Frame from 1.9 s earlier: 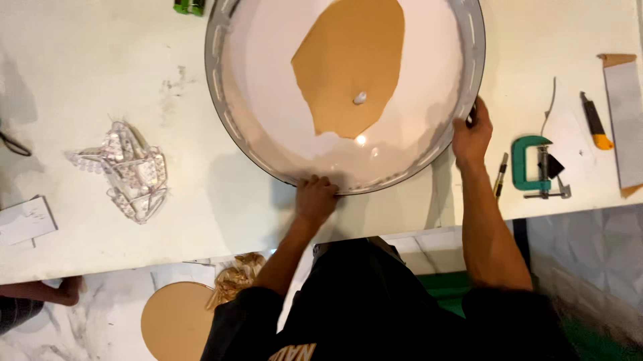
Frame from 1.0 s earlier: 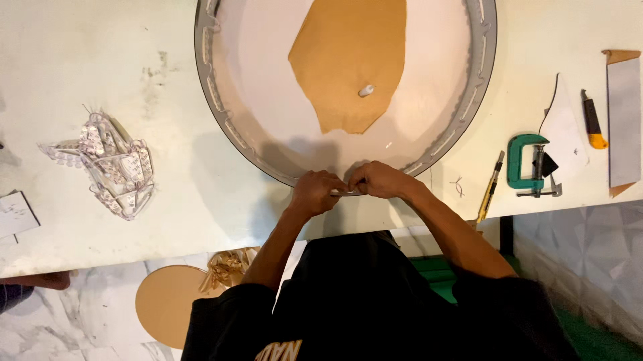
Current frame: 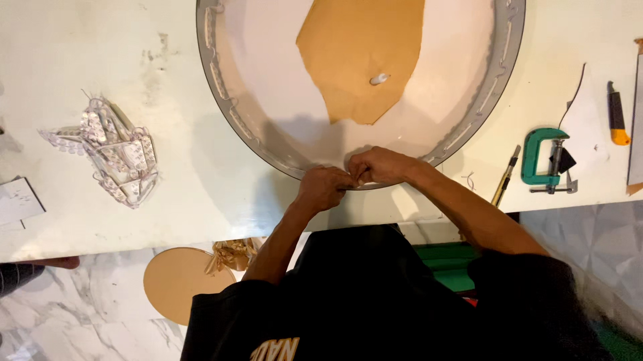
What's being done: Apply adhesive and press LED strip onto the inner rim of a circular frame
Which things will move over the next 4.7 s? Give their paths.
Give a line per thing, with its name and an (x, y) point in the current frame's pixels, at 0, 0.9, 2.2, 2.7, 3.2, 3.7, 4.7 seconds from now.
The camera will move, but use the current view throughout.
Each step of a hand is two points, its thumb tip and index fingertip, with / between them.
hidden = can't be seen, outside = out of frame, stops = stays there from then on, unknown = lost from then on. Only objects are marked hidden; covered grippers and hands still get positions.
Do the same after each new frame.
small white glue bottle: (379, 79) (379, 79) (379, 79) (379, 79) (379, 79) (379, 79) (364, 166)
right hand: (359, 183)/(352, 178) (354, 179)/(348, 173) (358, 181)/(354, 174) (361, 182)/(362, 180) (360, 180)/(357, 171) (377, 109)/(389, 92) (361, 178)/(363, 171)

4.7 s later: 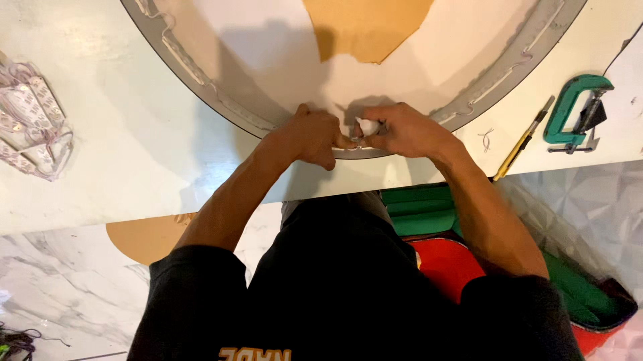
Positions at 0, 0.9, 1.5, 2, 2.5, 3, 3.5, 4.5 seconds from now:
small white glue bottle: (368, 126) (387, 109) (382, 111) (381, 111) (398, 27) (387, 14) (376, 2) (376, 2)
right hand: (363, 142)/(365, 132) (380, 119)/(377, 113) (376, 121)/(374, 116) (375, 121)/(369, 114) (388, 40)/(391, 33) (374, 5)/(399, 18) (359, 161)/(357, 139) (365, 155)/(356, 147)

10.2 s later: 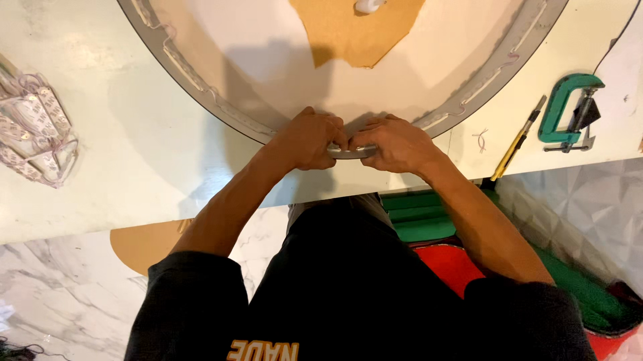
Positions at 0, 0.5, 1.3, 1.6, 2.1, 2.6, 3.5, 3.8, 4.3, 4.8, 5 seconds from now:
large round white frame with gray rim and LED strip: (343, 45) (343, 45) (343, 45) (343, 45) (343, 45) (343, 45) (343, 45) (343, 45) (343, 45) (342, 25) (342, 21)
left hand: (330, 161)/(338, 157) (330, 160)/(339, 154) (329, 160)/(337, 155) (329, 159)/(340, 156) (330, 159)/(338, 156) (334, 157)/(340, 153) (331, 159)/(342, 154) (332, 161)/(340, 154) (317, 170)/(335, 129) (231, 126)/(237, 102) (235, 130)/(235, 117)
right hand: (365, 155)/(357, 153) (366, 157)/(360, 155) (365, 157)/(358, 154) (364, 155)/(358, 153) (365, 153)/(361, 154) (362, 154)/(358, 152) (364, 155)/(355, 153) (365, 158)/(356, 154) (362, 158)/(379, 115) (449, 105)/(499, 98) (439, 114)/(493, 87)

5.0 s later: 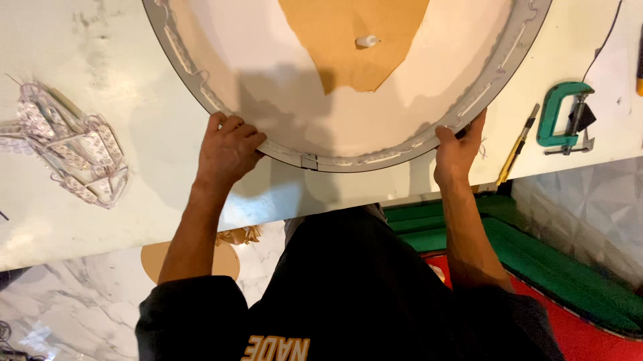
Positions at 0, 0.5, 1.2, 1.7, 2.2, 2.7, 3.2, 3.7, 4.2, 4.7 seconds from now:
large round white frame with gray rim and LED strip: (348, 55) (343, 64) (332, 64) (331, 77) stops
left hand: (259, 152)/(259, 141) (307, 179)/(305, 176) (321, 184)/(327, 157) (321, 180)/(327, 172) (321, 179)/(326, 179) (322, 180)/(324, 183) (323, 182)/(328, 180) (321, 181)/(325, 177) stops
right hand: (439, 128)/(486, 102) (481, 102)/(515, 55) (507, 16)/(513, 2) (364, 158)/(353, 152) (336, 171)/(330, 173) (331, 168)/(333, 169) (332, 168)/(328, 166) (327, 172)/(323, 162) stops

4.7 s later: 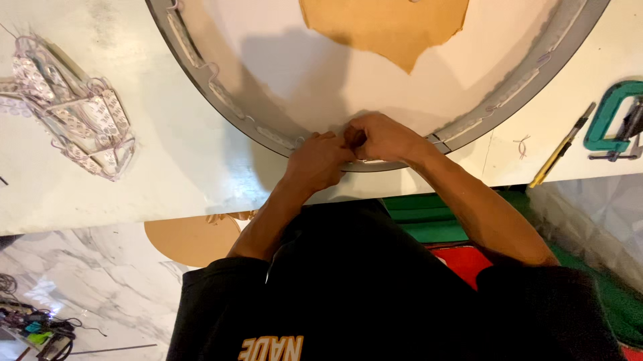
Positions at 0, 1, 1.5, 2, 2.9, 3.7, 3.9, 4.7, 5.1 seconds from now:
small white glue bottle: hidden hidden hidden hidden (407, 132) (386, 138) (384, 138) (408, 137) (427, 60)
left hand: (342, 168)/(349, 164) (341, 172)/(350, 166) (334, 171)/(348, 163) (330, 173)/(349, 162) (336, 176)/(352, 160) (339, 181)/(353, 163) (337, 182)/(351, 164) (338, 182)/(350, 166) (330, 179)/(348, 170)
right hand: (353, 156)/(348, 146) (361, 155)/(356, 141) (387, 114)/(384, 104) (426, 10)/(451, 21) (403, 146)/(404, 126) (374, 143)/(375, 139) (373, 147)/(373, 143) (399, 148)/(390, 136) (413, 70)/(420, 50)

